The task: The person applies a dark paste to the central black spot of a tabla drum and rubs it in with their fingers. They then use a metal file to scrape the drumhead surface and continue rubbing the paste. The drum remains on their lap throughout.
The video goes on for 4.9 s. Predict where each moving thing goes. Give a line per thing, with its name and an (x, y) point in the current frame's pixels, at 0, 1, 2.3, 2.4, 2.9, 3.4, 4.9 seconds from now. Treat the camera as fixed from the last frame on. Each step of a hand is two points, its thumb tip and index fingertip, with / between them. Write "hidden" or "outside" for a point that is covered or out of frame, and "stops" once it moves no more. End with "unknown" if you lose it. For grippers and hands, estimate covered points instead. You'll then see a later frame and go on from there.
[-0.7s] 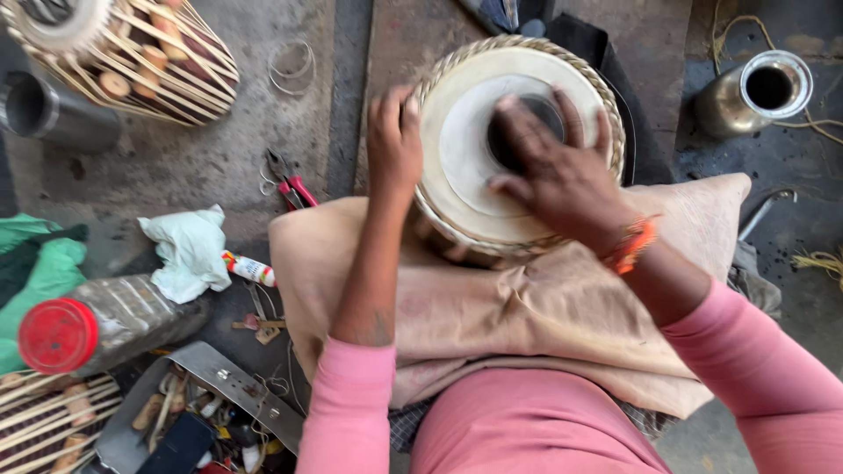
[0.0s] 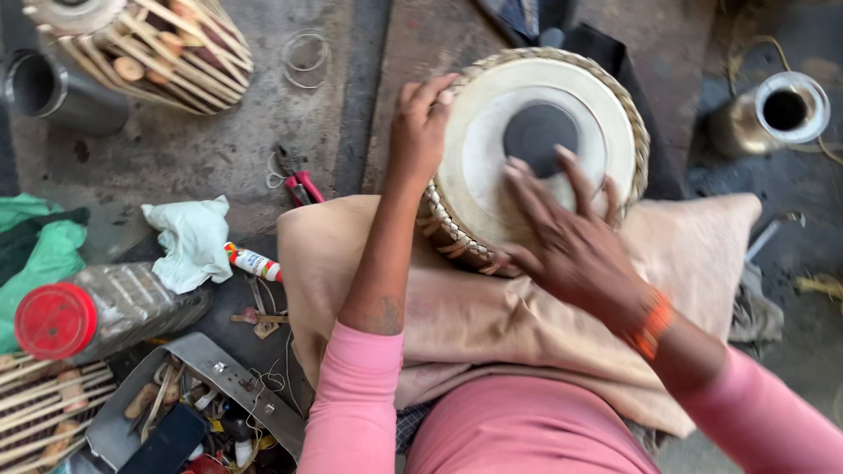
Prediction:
left hand: (447, 97)/(450, 80) (454, 93)/(459, 71) (498, 55)/(496, 52) (488, 71)/(476, 62) (483, 59)/(489, 31) (463, 63)/(463, 49) (466, 63)/(469, 47)
right hand: (503, 253)/(522, 170) (507, 231)/(543, 147) (506, 222)/(537, 146) (501, 250)/(533, 160) (491, 231)/(522, 141) (507, 251)/(541, 168) (509, 222)/(531, 144)

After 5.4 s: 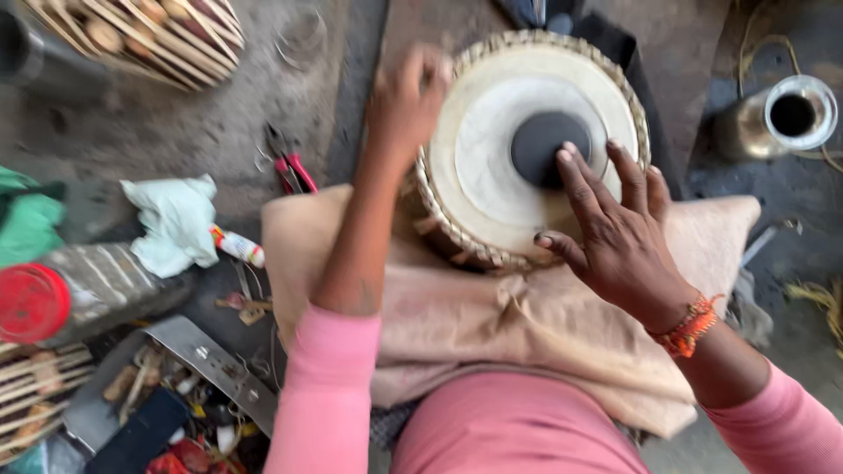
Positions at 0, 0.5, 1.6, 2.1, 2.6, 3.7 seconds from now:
tabla drum with wide cream head, black spot and braided rim: (529, 147) (536, 158) (526, 154) (522, 154) (528, 147) (560, 134)
left hand: (450, 72)/(438, 60) (504, 67)/(504, 42) (465, 63)/(464, 49) (443, 74)/(444, 58) (444, 73)/(409, 34) (470, 89)/(467, 64)
right hand: (542, 236)/(567, 154) (519, 251)/(531, 164) (493, 241)/(516, 154) (506, 202)/(541, 123) (485, 230)/(512, 148) (501, 237)/(521, 159)

